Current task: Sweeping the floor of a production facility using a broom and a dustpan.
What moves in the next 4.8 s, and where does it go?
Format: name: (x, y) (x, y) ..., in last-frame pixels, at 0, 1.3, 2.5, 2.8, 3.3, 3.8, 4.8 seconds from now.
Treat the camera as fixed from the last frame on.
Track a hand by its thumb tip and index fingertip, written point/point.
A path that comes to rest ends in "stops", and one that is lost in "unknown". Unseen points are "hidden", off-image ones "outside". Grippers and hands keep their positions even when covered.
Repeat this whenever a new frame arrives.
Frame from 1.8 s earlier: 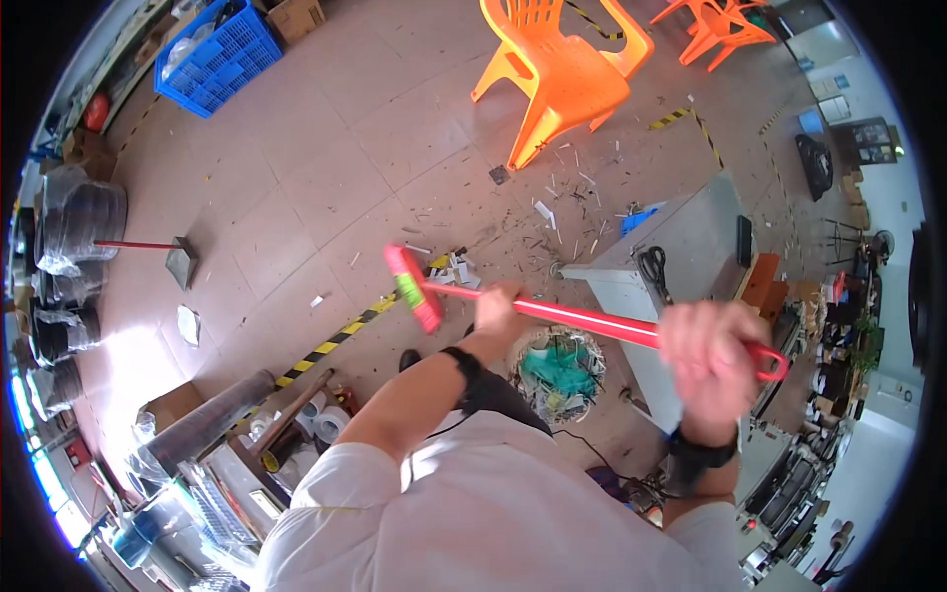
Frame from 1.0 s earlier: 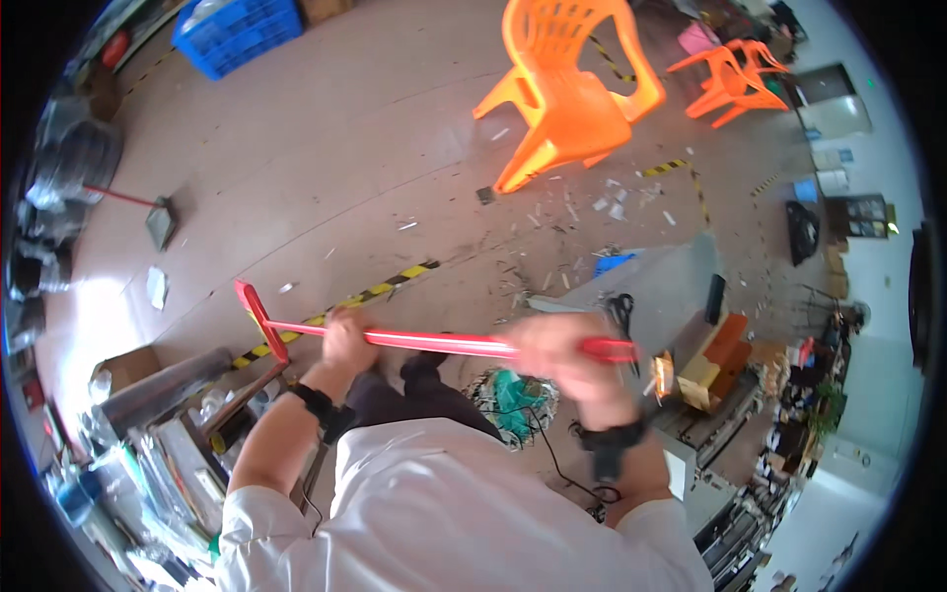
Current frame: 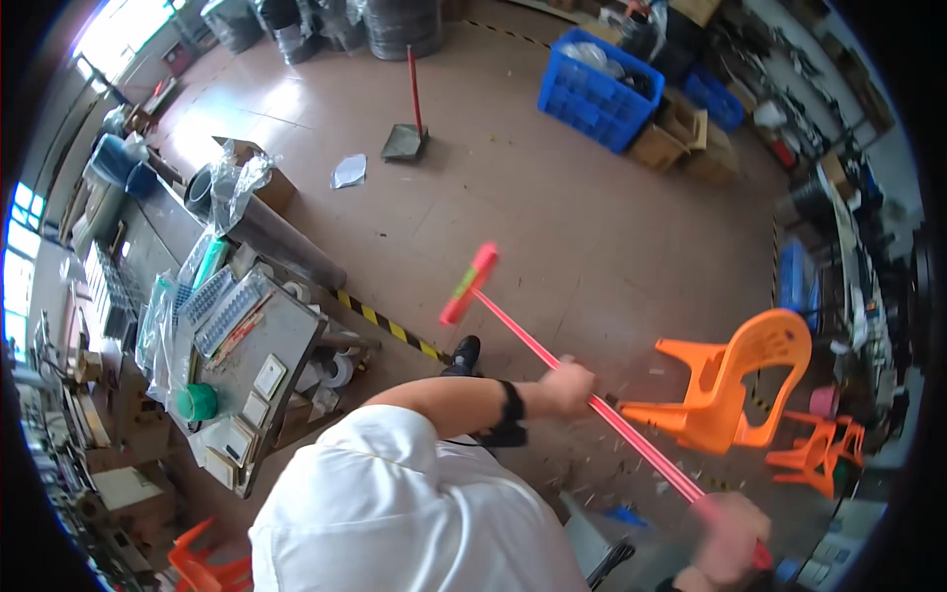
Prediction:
red broom: (584, 394) outside outside (223, 32) (165, 101) (136, 147) (154, 189)
left hand: (588, 411)/(580, 404) (493, 21)/(485, 25) (291, 8)/(289, 12) (227, 49)/(227, 53) (170, 110)/(166, 122) (141, 138)/(140, 143) (178, 106)/(182, 107)
right hand: (742, 541)/(736, 540) outside outside outside (181, 66)/(177, 67) (141, 137)/(133, 146) (167, 181)/(168, 184)

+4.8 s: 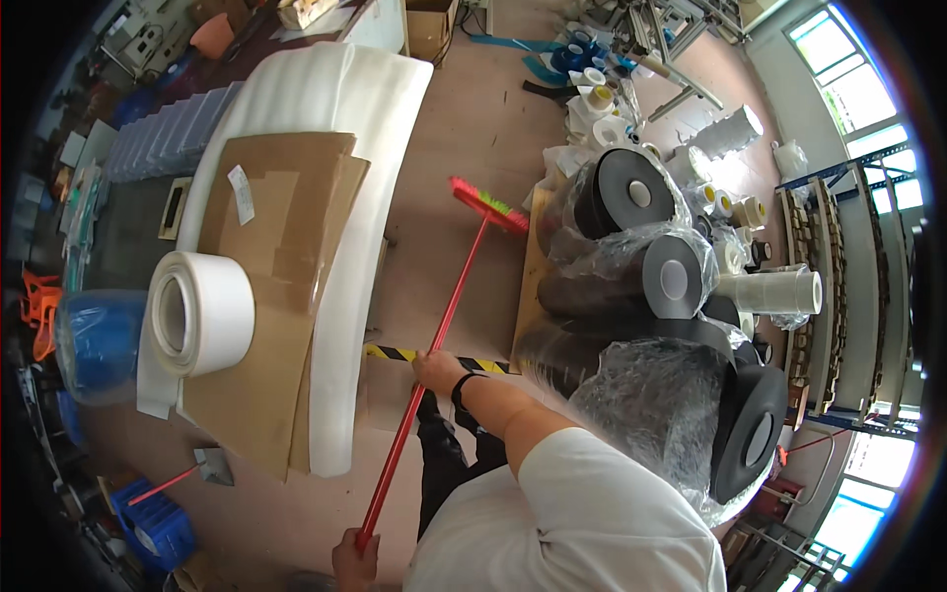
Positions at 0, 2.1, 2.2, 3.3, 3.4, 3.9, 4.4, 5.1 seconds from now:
red broom: (436, 348) (435, 414) (434, 421) (430, 514) (423, 533) (461, 495) (430, 559) outside
square white paper piece: hidden hidden hidden hidden (491, 425) (491, 425) (443, 474) (411, 484)
left hand: (376, 544)/(365, 539) (406, 585)/(397, 584) outside outside outside outside outside outside
right hand: (423, 373)/(424, 369) (433, 426)/(433, 420) (430, 436)/(430, 430) (432, 498)/(431, 494) (421, 534)/(420, 529) (463, 487)/(466, 483) (434, 569)/(431, 566) (446, 585)/(444, 581)

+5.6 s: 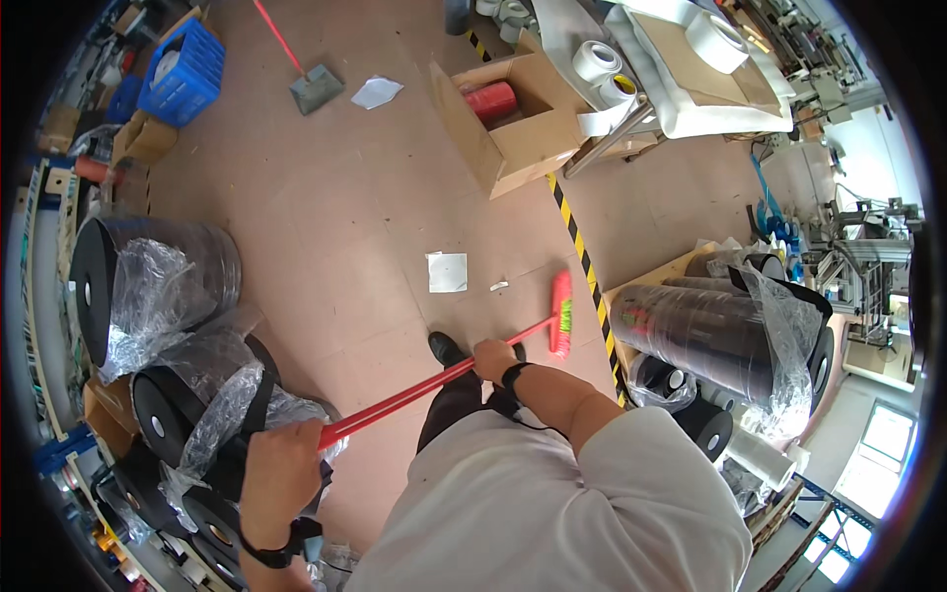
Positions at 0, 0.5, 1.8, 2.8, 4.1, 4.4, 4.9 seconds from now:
red broom: (459, 370) (309, 288) (434, 547) (528, 543) outside outside (387, 575)
square white paper piece: (447, 272) (306, 187) hidden hidden hidden hidden (211, 114)
left hand: (317, 446)/(315, 442) (159, 475)/(148, 454) (433, 487)/(421, 508) (503, 504)/(490, 510) (466, 590)/outside (432, 566)/(416, 571) (399, 509)/(395, 500)
right hand: (479, 361)/(483, 359) (336, 278)/(339, 274) (421, 553)/(425, 537) outside outside outside outside

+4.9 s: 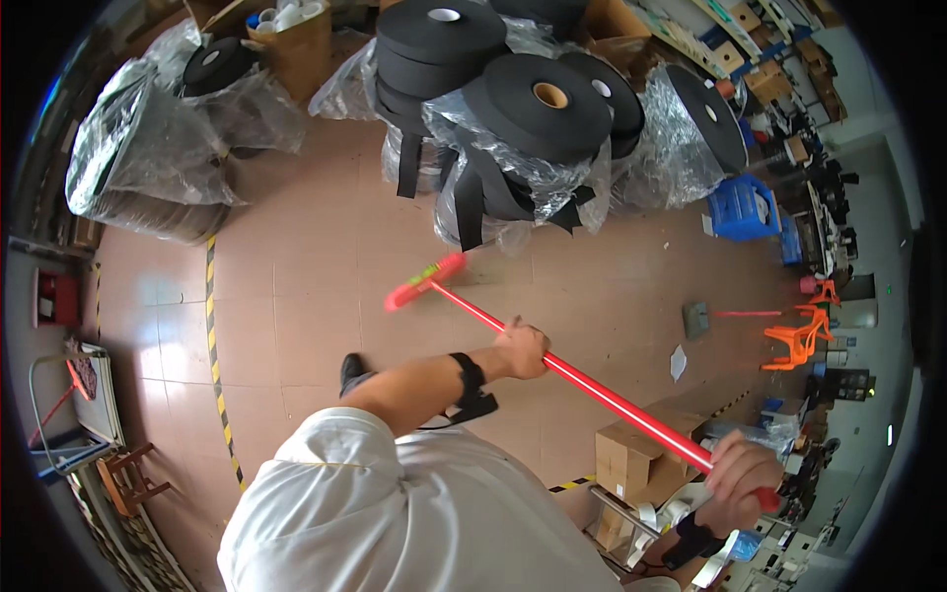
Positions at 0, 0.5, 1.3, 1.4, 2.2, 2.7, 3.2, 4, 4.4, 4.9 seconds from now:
red broom: (545, 357) (485, 315) (615, 375) (631, 372) (708, 316) (695, 417) (680, 409) (723, 446) (747, 409) (792, 391)
creased white paper sheet: (678, 363) (678, 363) (678, 363) (678, 363) (678, 363) (678, 363) (678, 363) (678, 363) (678, 363) (806, 350)
left hand: (539, 365)/(534, 357) (470, 331)/(471, 324) (570, 377)/(564, 375) (589, 371)/(584, 370) (669, 320)/(666, 318) (621, 449)/(617, 441) (620, 412)/(613, 413) (680, 452)/(680, 449) (722, 415)/(721, 406) (770, 403)/(771, 397)
right hand: (719, 496)/(719, 496) (597, 417)/(604, 418) (747, 417)/(732, 431) (742, 412)/(730, 427) (762, 327)/(765, 340) (809, 425)/(796, 434) (770, 452)/(755, 457) (769, 495)/(762, 493) (769, 438)/(768, 439) (820, 408)/(815, 411)

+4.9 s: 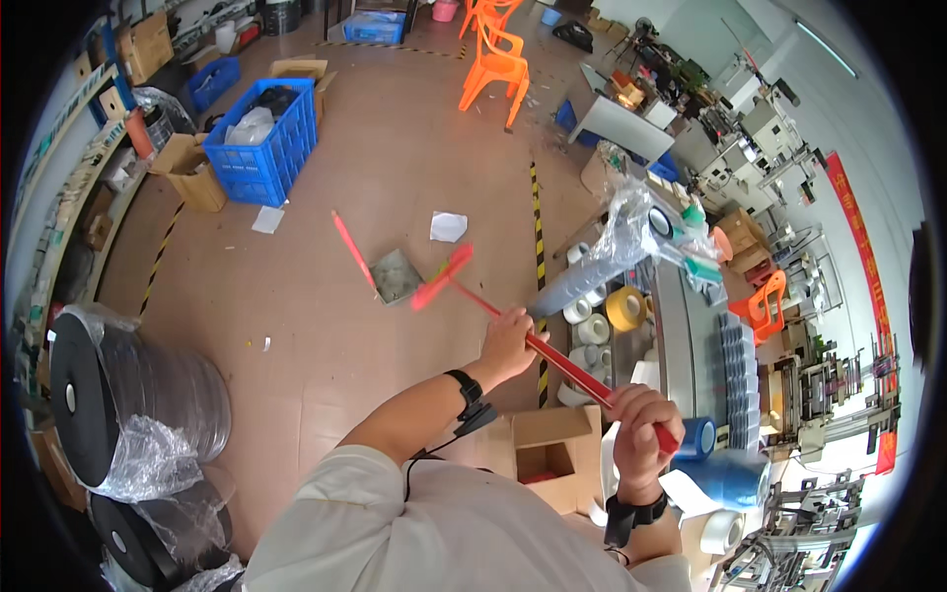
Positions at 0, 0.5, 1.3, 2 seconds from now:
red broom: (533, 340) (513, 192) (489, 204) (399, 299)
gray dustpan with red handle: (391, 277) (391, 277) (370, 280) (407, 453)
left hand: (537, 341)/(528, 326) (379, 262)/(334, 266) (392, 260)/(393, 268) (455, 465)/(456, 467)
right hand: (628, 422)/(624, 426) (657, 163)/(651, 190) (560, 204)/(553, 213) (461, 247)/(446, 248)

